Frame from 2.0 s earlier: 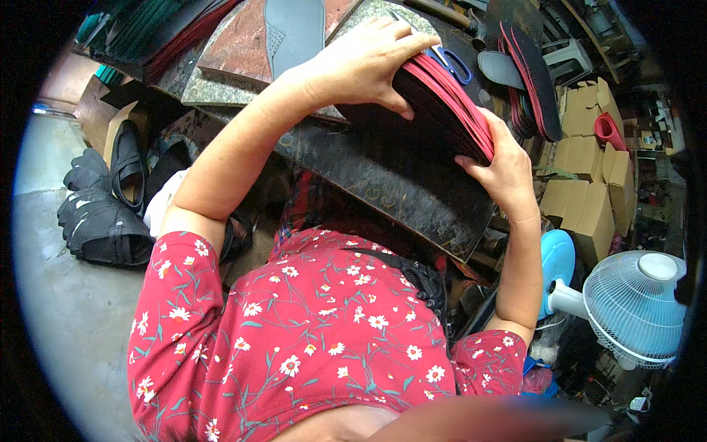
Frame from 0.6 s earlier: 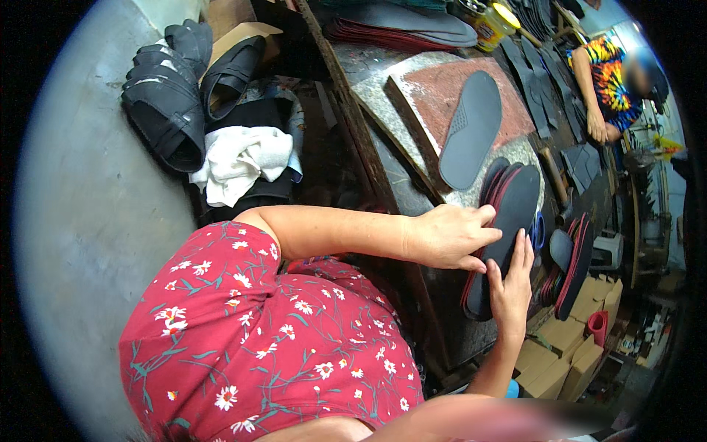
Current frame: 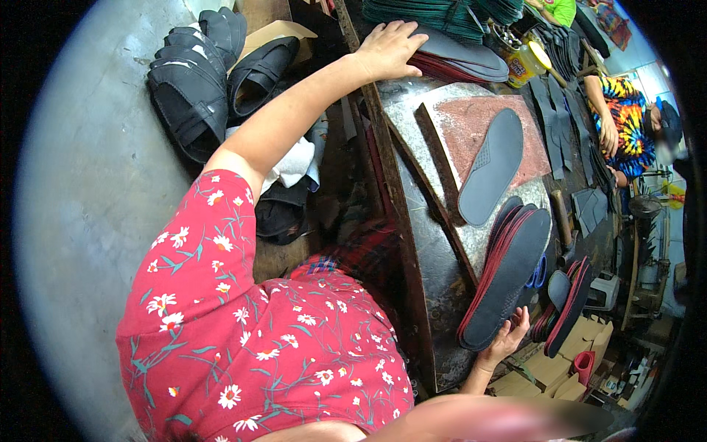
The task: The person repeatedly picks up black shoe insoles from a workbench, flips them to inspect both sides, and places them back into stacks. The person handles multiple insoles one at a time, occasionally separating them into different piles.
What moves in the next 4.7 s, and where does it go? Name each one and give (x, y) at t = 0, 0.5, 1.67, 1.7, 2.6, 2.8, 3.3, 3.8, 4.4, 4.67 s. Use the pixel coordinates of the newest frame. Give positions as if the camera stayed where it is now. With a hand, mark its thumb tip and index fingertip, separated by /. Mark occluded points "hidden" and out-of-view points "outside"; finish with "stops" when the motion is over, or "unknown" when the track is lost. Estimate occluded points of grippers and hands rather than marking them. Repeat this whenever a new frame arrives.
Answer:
thick stack of black insoles with red edges: (455, 57) (455, 57) (460, 67) (462, 69) (446, 80) (448, 70) (478, 93) (515, 116) (441, 189) (428, 184)
black stitched insole: hidden hidden hidden hidden hidden hidden hidden hidden (442, 189) (428, 184)
left hand: (416, 65)/(426, 33) (385, 32)/(361, 17) (429, 52)/(417, 19) (432, 54)/(421, 20) (406, 53)/(401, 38) (414, 57)/(406, 36) (447, 118)/(483, 76) (484, 105)/(448, 5) (421, 179)/(442, 180) (409, 168)/(427, 176)
right hand: (509, 319)/(525, 306) (507, 317)/(522, 304) (530, 311)/(546, 300) (534, 308)/(551, 298) (493, 212)/(491, 188) (477, 212)/(489, 181) (476, 109)/(475, 59) (549, 72)/(562, 41) (497, 167)/(502, 153) (466, 220)/(476, 182)

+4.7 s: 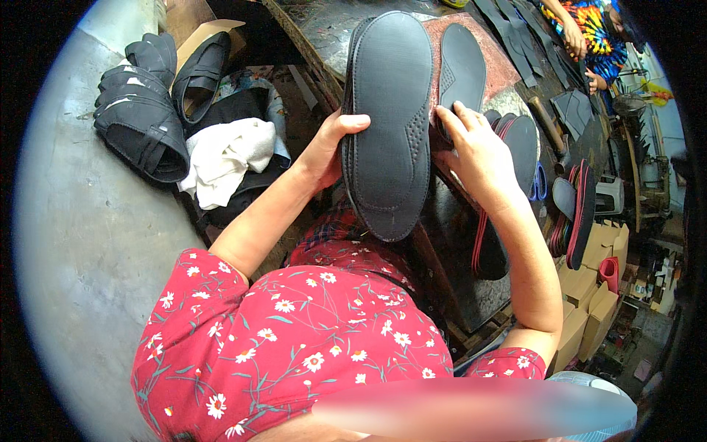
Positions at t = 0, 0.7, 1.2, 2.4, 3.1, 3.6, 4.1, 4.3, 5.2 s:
thick stack of black insoles with red edges: (388, 125) (407, 128) (405, 138) (394, 137) (422, 176) (401, 131) (426, 128) (416, 115) (347, 110)
black stitched insole: (391, 125) (412, 128) (423, 115) (545, 207) hidden hidden hidden hidden hidden
black stitched insole: hidden hidden hidden hidden hidden hidden (435, 127) (429, 116) (542, 88)
left hand: (364, 114)/(389, 117) (389, 123)/(398, 104) (386, 114)/(398, 110) (375, 115)/(392, 119) (377, 210)/(406, 150) (248, 49)/(322, 44) (410, 139)/(433, 131) (410, 140)/(421, 122) (326, 120)/(344, 111)
right hand: (446, 151)/(444, 109) (427, 140)/(443, 129) (461, 129)/(453, 124) (553, 248)/(563, 231) (448, 207)/(411, 156) (472, 218)/(494, 151) (431, 170)/(438, 153) (436, 160)/(452, 140) (558, 120)/(568, 99)

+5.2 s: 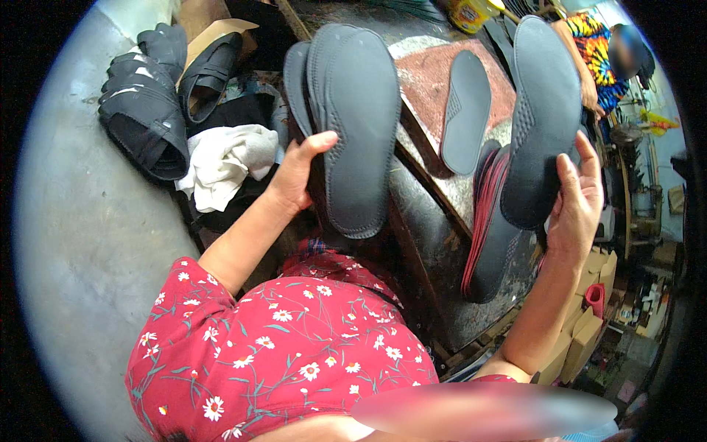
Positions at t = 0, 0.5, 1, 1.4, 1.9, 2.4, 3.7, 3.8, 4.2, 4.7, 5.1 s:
thick stack of black insoles with red edges: (351, 127) (372, 135) (380, 143) (395, 142) (381, 139) (379, 141) (376, 143) (383, 140) (392, 145) (389, 145) (369, 144)
black stitched insole: (544, 119) (466, 118) hidden hidden hidden hidden hidden hidden hidden hidden hidden
black stitched insole: (360, 130) (381, 137) (450, 120) (472, 112) hidden hidden hidden hidden hidden hidden hidden
black stitched insole: hidden hidden hidden hidden (388, 135) (461, 108) hidden hidden hidden hidden hidden
black stitched insole: hidden hidden hidden hidden hidden hidden (433, 125) (471, 112) (474, 105) hidden hidden
black stitched insole: hidden hidden hidden hidden hidden hidden hidden hidden hidden (398, 146) (436, 133)
left hand: (330, 135)/(348, 127) (351, 139)/(368, 128) (376, 146)/(389, 134) (376, 148)/(390, 135) (365, 146)/(382, 135) (366, 137)/(388, 135) (372, 138)/(393, 128) (367, 137)/(388, 127) (375, 142)/(396, 132) (382, 154)/(399, 135) (366, 144)/(393, 135)
right hand: (557, 152)/(568, 131) (504, 135)/(510, 120) (476, 137)/(480, 133) (437, 152)/(453, 146) (491, 117)/(509, 110) (477, 124)/(484, 123) (454, 138)/(461, 120) (487, 117)/(495, 100) (444, 149)/(452, 138) (447, 154)/(460, 136) (464, 136)/(464, 138)

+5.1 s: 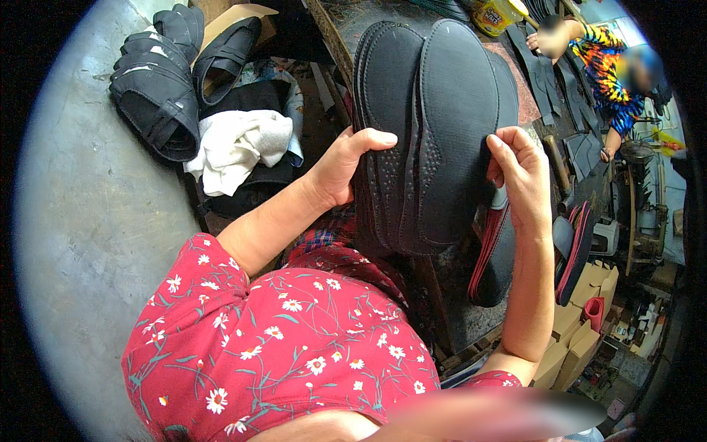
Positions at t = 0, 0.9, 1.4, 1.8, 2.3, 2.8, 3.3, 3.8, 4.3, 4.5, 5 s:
thick stack of black insoles with red edges: (389, 138) (392, 137) (406, 142) (411, 143) (400, 139) (397, 146) (406, 144) (395, 144) (384, 143) (396, 148) (397, 153)
black stitched insole: hidden (470, 129) (497, 111) hidden hidden hidden hidden hidden hidden hidden hidden
black stitched insole: hidden (397, 137) (427, 143) (494, 130) hidden hidden hidden hidden hidden hidden hidden
black stitched insole: hidden hidden hidden (421, 146) (504, 119) (504, 104) hidden hidden hidden hidden hidden
black stitched insole: hidden hidden hidden hidden (408, 141) (444, 142) (495, 125) hidden hidden hidden hidden
black stitched insole: hidden hidden hidden hidden hidden hidden (422, 145) (489, 124) (511, 101) hidden hidden
black stitched insole: hidden hidden hidden hidden hidden hidden hidden (400, 142) (447, 143) (501, 127) hidden
black stitched insole: hidden hidden hidden hidden hidden hidden hidden hidden hidden (400, 148) (491, 127)
left hand: (387, 138)/(413, 131) (388, 130)/(410, 127) (396, 138)/(411, 131) (395, 142)/(413, 133) (384, 137)/(408, 128) (393, 137)/(416, 140) (383, 138)/(406, 134) (374, 123)/(410, 131) (383, 134)/(414, 132) (381, 133)/(411, 132) (386, 127)/(420, 135)
right hand: (483, 138)/(483, 140) (502, 133)/(503, 124) (456, 156)/(471, 141) (519, 124)/(535, 107) (526, 119)/(545, 106) (468, 150)/(478, 143) (488, 150)/(506, 124) (507, 138)/(524, 108) (474, 160)/(484, 162) (529, 122)/(534, 123) (513, 133)/(514, 147)

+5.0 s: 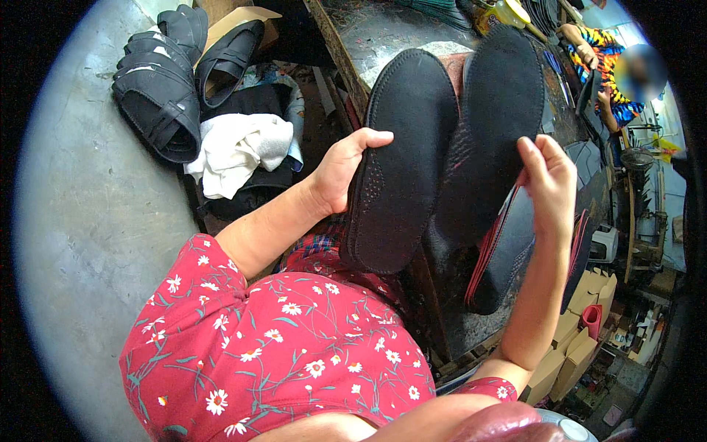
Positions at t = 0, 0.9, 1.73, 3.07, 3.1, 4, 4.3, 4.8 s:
thick stack of black insoles with red edges: (398, 160) (405, 174) (399, 169) (411, 184) (414, 190) (500, 156) stops
black stitched insole: hidden hidden hidden (426, 99) (429, 96) (545, 282) (527, 281) (545, 284)
black stitched insole: hidden hidden hidden (414, 206) (416, 206) (397, 165) (406, 177) (429, 191)
left hand: (387, 134)/(421, 143) (399, 144)/(423, 149) (395, 141)/(423, 143) (402, 190)/(419, 160) (403, 193)/(419, 161) (389, 139)/(397, 127) (397, 150)/(410, 125) (420, 167)/(436, 136)
right hand: (514, 141)/(514, 155) (492, 155)/(501, 163) (467, 167)/(480, 177) (489, 119)/(462, 114) (489, 130)/(460, 125) (575, 276)/(578, 268) (564, 269)/(564, 259) (517, 211)/(517, 194)

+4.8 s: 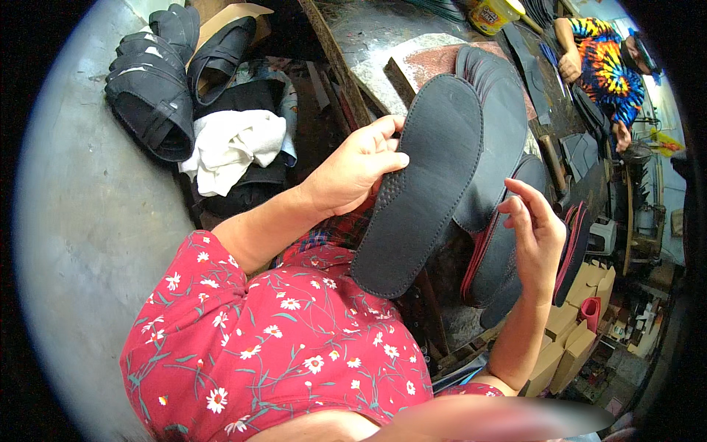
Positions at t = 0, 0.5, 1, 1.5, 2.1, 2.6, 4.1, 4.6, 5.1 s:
thick stack of black insoles with red edges: (495, 127) (495, 127) (495, 127) (495, 127) (484, 154) (458, 110) stops
black stitched insole: (422, 182) (412, 194) (416, 199) (550, 159) (491, 156) (462, 111) (454, 105) stops
left hand: (412, 158)/(428, 127) (408, 177)/(430, 119) (404, 173)/(424, 130) (425, 156)/(437, 120) (452, 174)/(432, 131) (404, 93)/(407, 79) (459, 265)/(486, 229) (453, 237)/(474, 225) (448, 228)/(469, 220)
right hand: (511, 201)/(511, 184) (427, 188)/(451, 110) (510, 183)/(490, 186) (574, 175)/(587, 152) (550, 260)/(560, 242) (494, 269)/(507, 251) (518, 282)/(525, 268) (557, 269)/(581, 271) (560, 273)/(588, 272)

